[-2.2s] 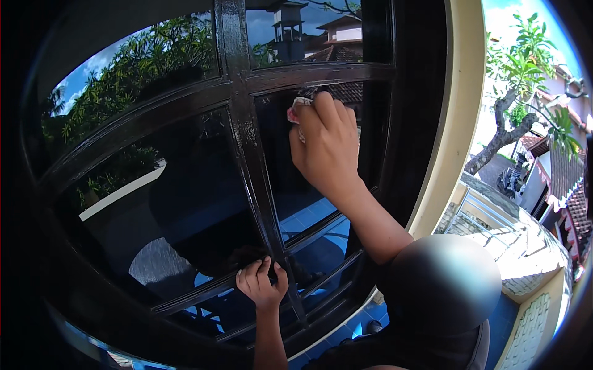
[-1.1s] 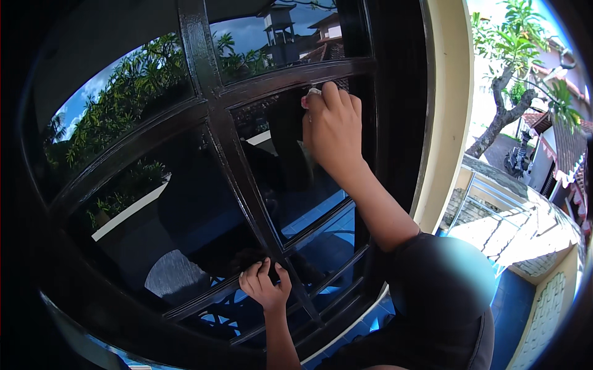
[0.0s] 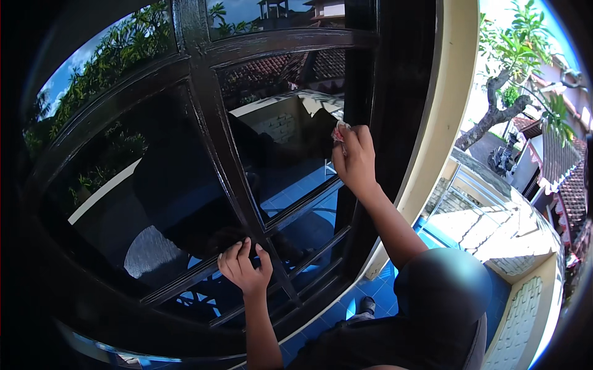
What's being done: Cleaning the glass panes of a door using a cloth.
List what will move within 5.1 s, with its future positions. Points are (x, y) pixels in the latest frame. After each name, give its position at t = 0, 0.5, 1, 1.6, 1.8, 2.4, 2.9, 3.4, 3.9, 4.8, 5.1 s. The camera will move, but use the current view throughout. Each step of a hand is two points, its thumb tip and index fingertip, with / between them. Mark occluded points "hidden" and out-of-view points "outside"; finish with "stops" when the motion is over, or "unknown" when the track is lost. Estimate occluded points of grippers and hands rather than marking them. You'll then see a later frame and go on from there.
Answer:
white and red checkered cloth: (340, 134) (329, 113) (336, 127) (272, 95) (257, 126) (271, 139) (300, 191) (322, 251) (348, 275) (373, 249) (356, 269)
left hand: (254, 247)/(245, 239) (254, 250)/(246, 241) (256, 247)/(247, 240) (262, 244)/(253, 238) (259, 244)/(250, 238) (257, 245)/(250, 237) (254, 248)/(247, 239) (249, 253)/(239, 242) (299, 265)/(276, 256) (371, 255)/(359, 249) (351, 271)/(350, 268)
right hand: (340, 141)/(340, 125) (330, 116)/(331, 102) (337, 132)/(333, 121) (273, 112)/(255, 92) (259, 146)/(240, 125) (270, 153)/(257, 137) (294, 200)/(288, 187) (320, 250)/(312, 240) (346, 276)/(334, 273) (371, 245)/(362, 241) (360, 265)/(345, 252)

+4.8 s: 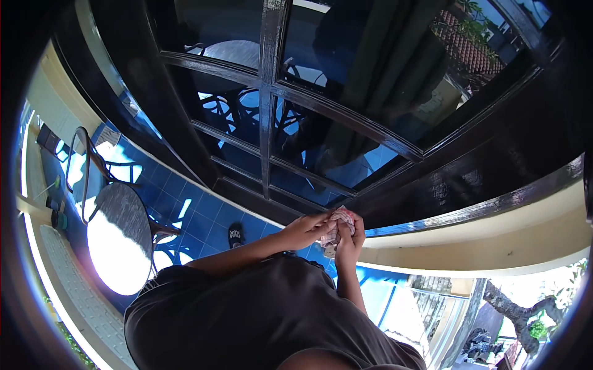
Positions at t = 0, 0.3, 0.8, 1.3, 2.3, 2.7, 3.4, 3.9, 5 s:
white and red checkered cloth: (337, 228) (305, 216) (349, 176) (394, 114) (349, 112) (325, 103) (377, 90) (441, 125) (319, 62)
left hand: (329, 228)/(333, 214) (301, 213)/(306, 212) (277, 187)/(285, 188) (225, 180)/(233, 181) (217, 169)/(222, 167) (211, 160)/(217, 160) (211, 161)/(216, 160) (230, 160)/(235, 161) (220, 176)/(224, 177)
right hand: (340, 223)/(341, 212) (309, 218)/(316, 195) (344, 179)/(365, 168) (388, 111)/(408, 115) (341, 117)/(355, 96) (317, 104)/(324, 88) (366, 85)/(385, 77) (430, 118)/(450, 116) (315, 64)/(329, 48)

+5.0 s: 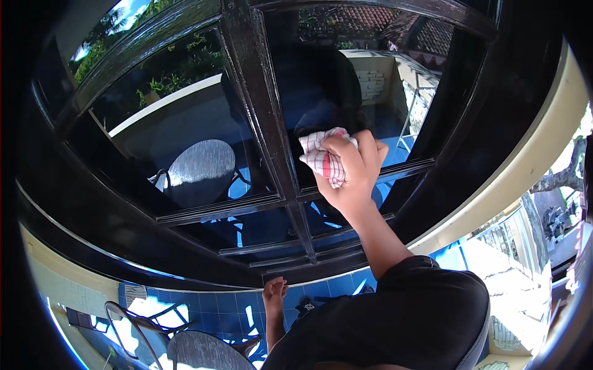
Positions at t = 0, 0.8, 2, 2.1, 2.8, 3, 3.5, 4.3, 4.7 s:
white and red checkered cloth: (325, 155) (386, 98) (371, 148) (421, 120) (428, 101) (453, 88) (428, 96) (450, 93) (415, 127)
left hand: (279, 281)/(281, 278) (286, 280)/(288, 278) (287, 272)/(289, 269) (287, 269)/(288, 266) (304, 261)/(304, 259) (305, 260)/(305, 258) (299, 263)/(299, 261) (296, 265)/(297, 262) (300, 261)/(300, 259)
right hand: (319, 157)/(328, 139) (367, 106)/(388, 88) (360, 150)/(376, 135) (403, 124)/(420, 112) (431, 111)/(438, 88) (447, 102)/(456, 80) (435, 98)/(444, 77) (445, 98)/(456, 78) (411, 130)/(420, 112)

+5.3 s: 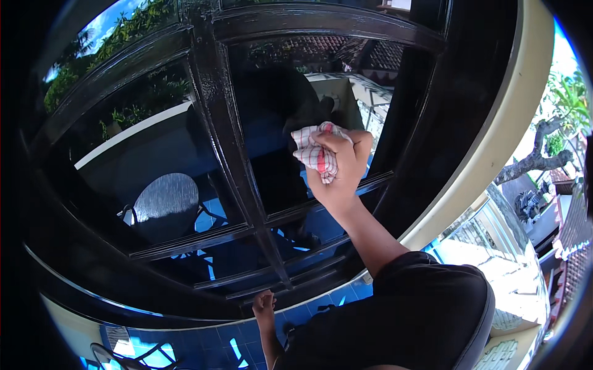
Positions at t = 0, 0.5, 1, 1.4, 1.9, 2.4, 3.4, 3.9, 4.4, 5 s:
white and red checkered cloth: (318, 150) (350, 176) (372, 173) (355, 210) (348, 279) (343, 245) (354, 184) (354, 178) (344, 170) (368, 153)
left hand: (270, 294)/(270, 291) (265, 287)/(265, 284) (268, 307)/(268, 304) (298, 287)/(297, 283) (348, 276)/(336, 262) (343, 254)/(330, 238) (342, 188)/(347, 175) (345, 182)/(352, 169) (343, 176)/(350, 161) (364, 163)/(372, 147)
right hand: (305, 155)/(316, 136) (343, 180)/(352, 166) (364, 177)/(375, 164) (347, 219)/(353, 202) (348, 288)/(342, 272) (369, 272)/(367, 246) (431, 208)/(443, 195) (446, 212)/(464, 201) (444, 209)/(466, 205) (440, 209)/(464, 208)

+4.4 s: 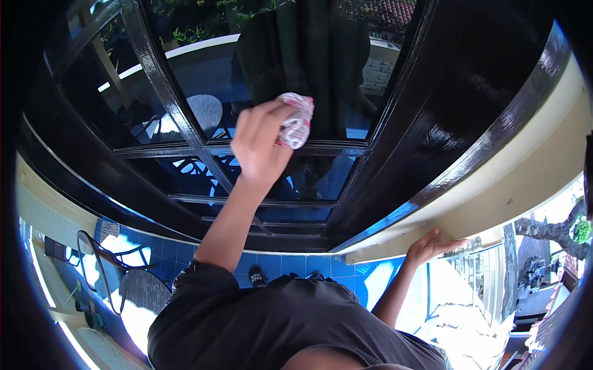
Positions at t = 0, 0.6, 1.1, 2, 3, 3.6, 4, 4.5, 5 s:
white and red checkered cloth: (295, 120) (330, 109) (295, 120) (294, 103) (304, 86) (336, 85) (304, 64) (327, 77) (306, 76)
left hand: (297, 127)/(301, 111) (326, 120)/(331, 101) (287, 122)/(284, 105) (287, 104)/(280, 92) (325, 93)/(315, 82) (343, 77)/(324, 66) (331, 72)/(310, 60) (329, 76)/(315, 62) (315, 79)/(296, 67)

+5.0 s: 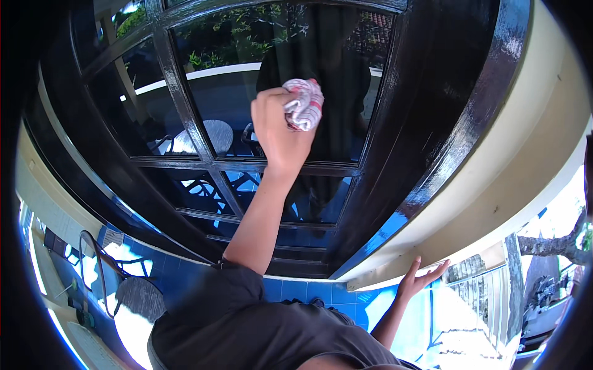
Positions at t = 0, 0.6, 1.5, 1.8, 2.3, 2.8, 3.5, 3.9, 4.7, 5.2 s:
white and red checkered cloth: (303, 104) (283, 91) (253, 108) (293, 120) (293, 163) (306, 245) (286, 241) (308, 247) outside outside
left hand: (311, 106)/(294, 96) (300, 96)/(286, 84) (266, 111)/(251, 102) (294, 121)/(284, 110) (296, 173)/(286, 158) (307, 254)/(308, 230) (284, 256)/(281, 230) (257, 253)/(254, 243) outside outside

